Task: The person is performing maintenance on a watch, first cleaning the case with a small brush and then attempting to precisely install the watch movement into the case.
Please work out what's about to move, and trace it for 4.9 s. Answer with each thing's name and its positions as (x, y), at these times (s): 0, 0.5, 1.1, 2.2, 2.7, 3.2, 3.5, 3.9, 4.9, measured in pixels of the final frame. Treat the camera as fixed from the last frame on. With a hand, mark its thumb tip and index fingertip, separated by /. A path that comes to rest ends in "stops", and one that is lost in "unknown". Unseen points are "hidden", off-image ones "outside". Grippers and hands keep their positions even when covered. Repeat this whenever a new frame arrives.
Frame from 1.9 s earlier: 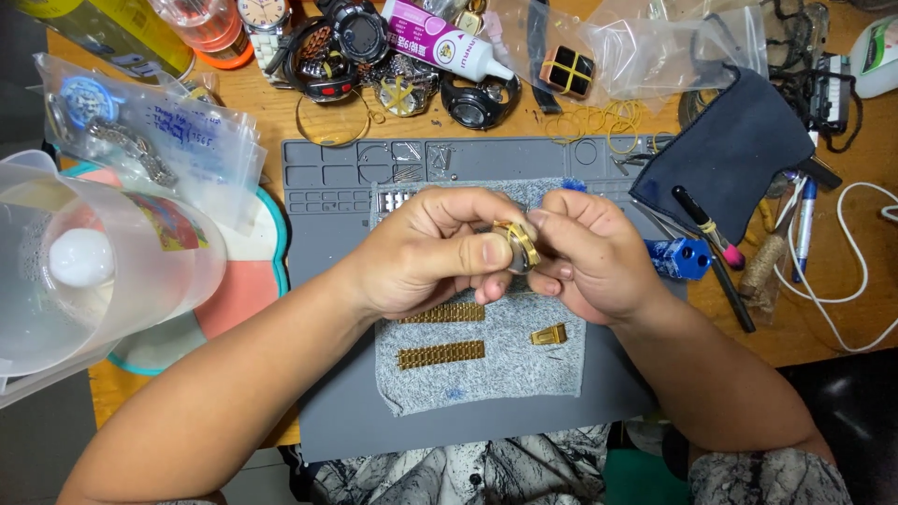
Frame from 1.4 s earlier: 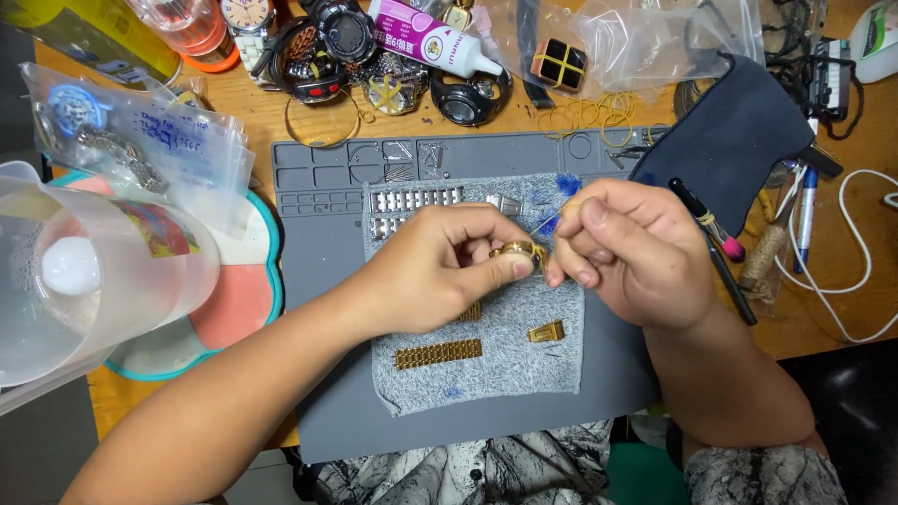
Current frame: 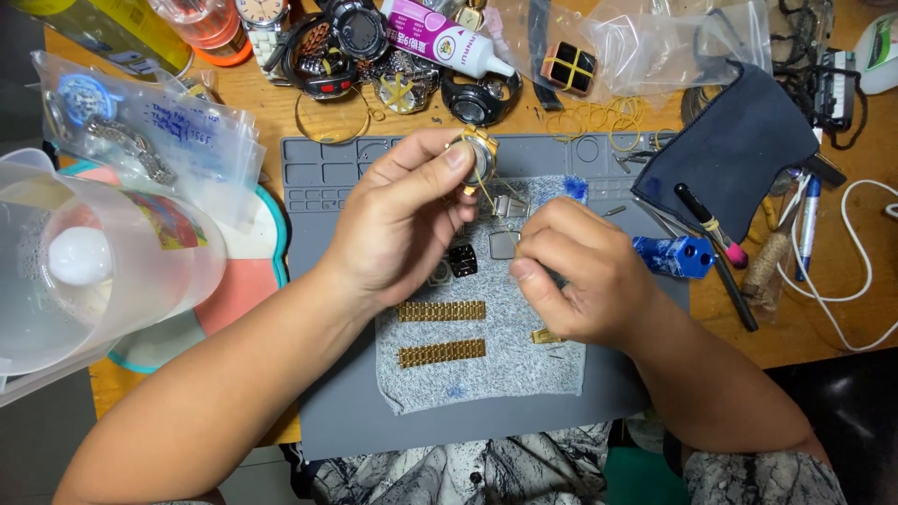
gold watch case: (477, 156) (483, 168) (408, 85) (525, 208) (537, 235) (488, 168) (528, 241) (541, 252) (535, 238)
yellow rubber band: (492, 201) (519, 206) (534, 146) (554, 202) (554, 212) (513, 204) (558, 228) (545, 219) (542, 243)
left hand: (464, 159)/(469, 146) (463, 176)/(472, 138) (397, 102)/(393, 67) (518, 214)/(524, 197) (506, 222)/(534, 219) (486, 182)/(488, 160) (518, 244)/(529, 225) (511, 239)/(533, 236) (535, 256)/(551, 220)
right hand: (515, 262)/(520, 272) (575, 200)/(590, 244) (769, 215)/(645, 111) (687, 200)/(528, 149) (648, 228)/(526, 178) (548, 235)/(539, 237) (653, 214)/(590, 214) (605, 231)/(516, 187) (549, 245)/(547, 205)

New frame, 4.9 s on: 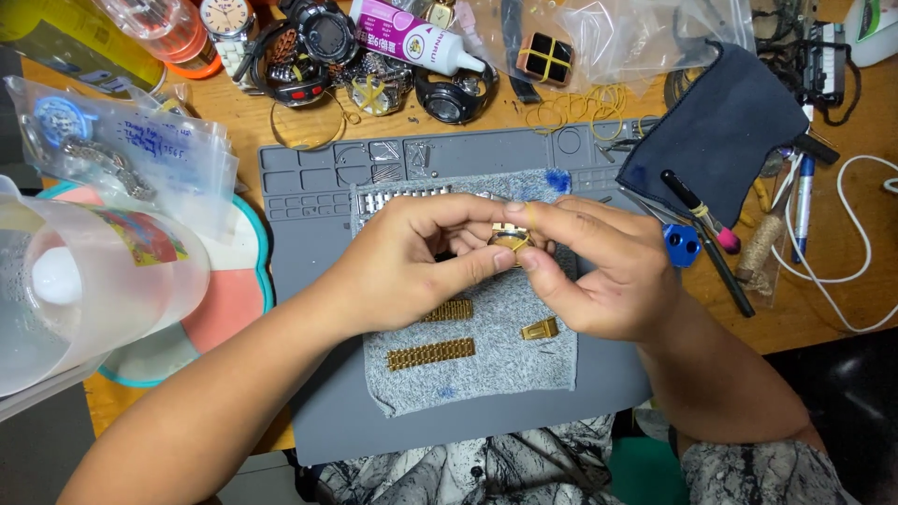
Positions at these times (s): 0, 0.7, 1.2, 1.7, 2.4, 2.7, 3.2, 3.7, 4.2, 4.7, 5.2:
gold watch case: (509, 240) (500, 233) (495, 215) (487, 245) (492, 203) (493, 200) (497, 272) (490, 262) (503, 355) (504, 268) (504, 252)
yellow rubber band: (516, 245) (503, 241) (486, 232) (510, 252) (527, 205) (516, 221) (508, 282) (498, 261) (525, 342) (498, 257) (497, 243)
left hand: (509, 259)/(524, 221) (502, 244)/(522, 211) (482, 223)/(500, 197) (471, 256)/(498, 228) (485, 211)/(499, 191) (471, 215)/(493, 188) (491, 279)/(507, 268) (485, 267)/(502, 260) (503, 354)/(523, 353) (499, 275)/(516, 268) (499, 260)/(525, 229)
right hand: (524, 247)/(518, 206) (526, 270)/(502, 227) (503, 284)/(478, 261) (545, 233)/(548, 263) (656, 182)/(504, 176) (599, 238)/(511, 218) (532, 275)/(532, 293) (553, 213)/(517, 248) (557, 376)/(569, 367) (539, 370)/(494, 261) (530, 361)/(487, 253)

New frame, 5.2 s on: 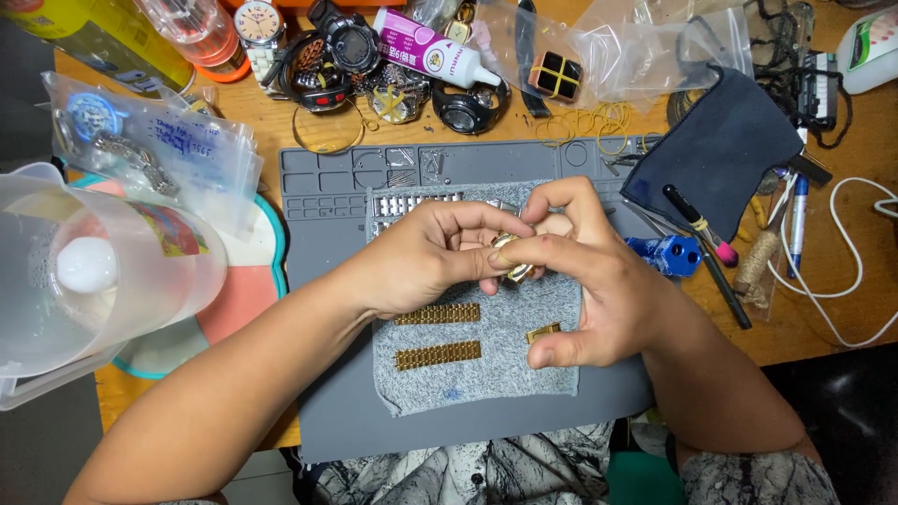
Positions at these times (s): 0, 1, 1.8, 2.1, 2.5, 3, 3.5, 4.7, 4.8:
gold watch case: (512, 257) (521, 249) (523, 268) (523, 265) (524, 257) (519, 249) (524, 236) (509, 251) (512, 245)
yellow rubber band: (507, 247) (524, 249) (524, 270) (526, 269) (529, 265) (520, 254) (523, 243) (509, 251) (513, 246)
left hand: (507, 264)/(532, 236) (519, 278)/(506, 231) (523, 295)/(488, 263) (522, 291)/(489, 258) (517, 276)/(491, 250) (506, 257)/(484, 240) (506, 242)/(520, 218) (498, 257)/(498, 206) (500, 251)/(502, 207)
right hand: (536, 360)/(496, 256) (525, 289)/(540, 277) (525, 301)/(550, 296) (524, 296)/(547, 292) (518, 288)/(544, 282) (534, 282)/(541, 267) (534, 261)/(539, 237) (505, 289)/(508, 219) (510, 279)/(515, 213)

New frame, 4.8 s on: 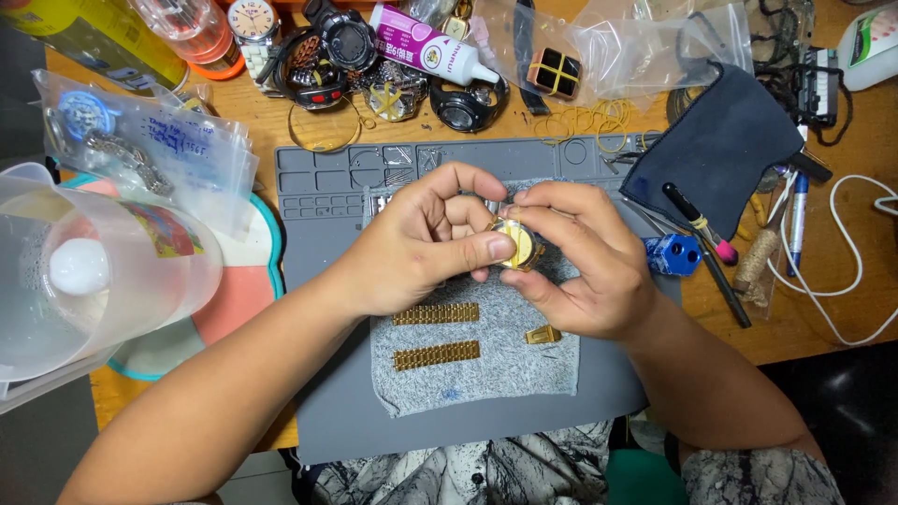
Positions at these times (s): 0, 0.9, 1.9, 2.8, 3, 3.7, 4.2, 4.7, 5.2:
gold watch case: (514, 244) (511, 277) (511, 313) (504, 239) (502, 221) (498, 212) (502, 214) (500, 218) (502, 222)
yellow rubber band: (515, 245) (507, 274) (507, 303) (540, 229) (524, 228) (529, 214) (505, 211) (503, 217) (504, 221)
left hand: (501, 250)/(503, 206) (500, 273)/(497, 291) (498, 301)/(493, 318) (491, 240)/(497, 247) (493, 228)/(502, 214) (496, 221)/(486, 221) (488, 222)/(482, 231) (480, 226)/(484, 221) (496, 229)/(488, 224)
right hand: (512, 279)/(517, 212) (518, 302)/(521, 236) (529, 426)/(548, 381) (643, 273)/(526, 208) (602, 266)/(508, 196) (612, 255)/(519, 183) (535, 260)/(510, 197) (522, 258)/(505, 205) (532, 246)/(507, 203)

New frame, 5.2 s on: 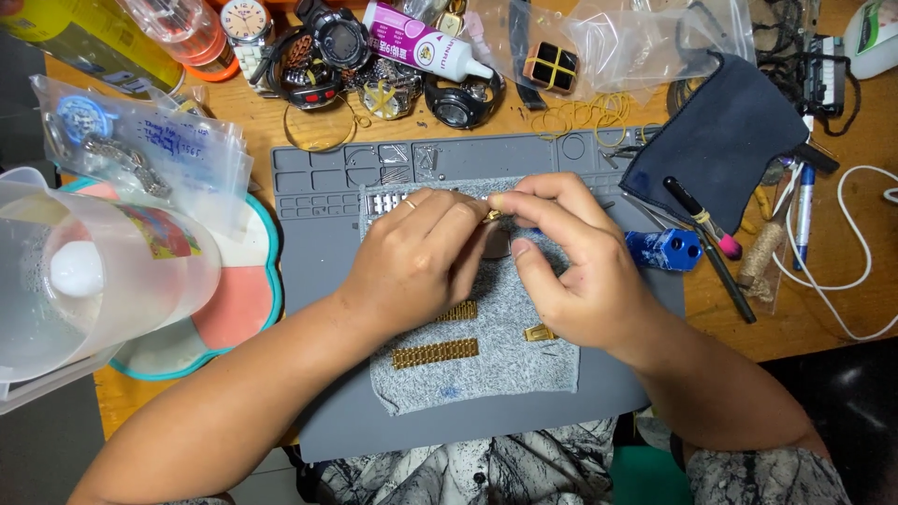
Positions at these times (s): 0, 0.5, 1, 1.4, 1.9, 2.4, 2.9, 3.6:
gold watch case: (492, 216) (495, 228) (503, 222) (505, 228) (467, 259) (464, 281) (458, 256) (457, 261)
yellow rubber band: (494, 215) (509, 228) (505, 223) (508, 230) (475, 256) (466, 276) (458, 253) (456, 264)
yellow rubber band: hidden hidden hidden hidden hidden hidden (568, 174) (472, 255)
left hand: (486, 223)/(479, 218) (503, 246)/(501, 234) (490, 224)/(506, 220) (498, 228)/(505, 239) (471, 268)/(465, 273) (476, 291)/(475, 288) (458, 272)/(481, 257) (458, 276)/(462, 239)
right hand: (523, 239)/(497, 197) (525, 226)/(520, 195) (522, 215)/(511, 197) (526, 225)/(513, 200) (671, 153)/(659, 131) (602, 136)/(586, 121) (594, 164)/(595, 164) (490, 260)/(487, 253)

